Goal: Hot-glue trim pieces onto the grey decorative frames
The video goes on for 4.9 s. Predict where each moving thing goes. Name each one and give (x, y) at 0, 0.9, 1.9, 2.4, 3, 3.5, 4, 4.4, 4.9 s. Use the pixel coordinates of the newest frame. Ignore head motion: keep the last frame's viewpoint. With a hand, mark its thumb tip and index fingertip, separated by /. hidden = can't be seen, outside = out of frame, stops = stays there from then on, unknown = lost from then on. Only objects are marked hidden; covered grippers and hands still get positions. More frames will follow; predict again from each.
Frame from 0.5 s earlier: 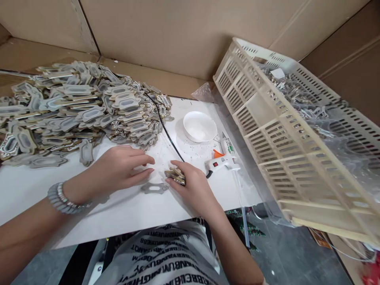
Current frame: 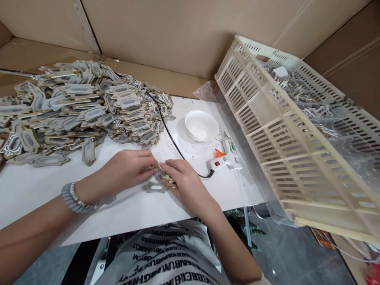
small stack of gold-trimmed frames: (170, 181) (195, 163) (205, 179) (218, 192) (191, 193) (186, 191) (181, 187) (179, 190) (174, 185)
grey decorative frame: (154, 188) (154, 188) (154, 188) (154, 188) (154, 188) (163, 188) (157, 198) (166, 195) (165, 201)
grey decorative frame: (160, 175) (160, 175) (170, 177) hidden hidden hidden (156, 188) (163, 185) (163, 188)
grey decorative frame: (159, 166) (169, 167) (169, 166) (167, 165) (168, 164) (169, 163) (162, 174) (162, 175) (162, 177)
gold-trimmed decorative frame: hidden hidden (186, 188) (190, 191) (187, 177) (185, 173) (180, 170) (179, 172) (174, 173)
left hand: (157, 167)/(156, 171) (163, 169)/(160, 170) (164, 178)/(172, 172) (186, 194)/(185, 187) (182, 165)/(179, 168) (165, 185)/(175, 169) (156, 200)/(162, 179) (157, 192)/(171, 177) (151, 191)/(158, 166)
right hand: (165, 180)/(158, 164) (178, 160)/(181, 163) (194, 175)/(192, 169) (206, 183)/(201, 181) (180, 196)/(178, 183) (187, 198)/(181, 184) (174, 195)/(175, 174) (165, 208)/(172, 174) (163, 205)/(174, 171)

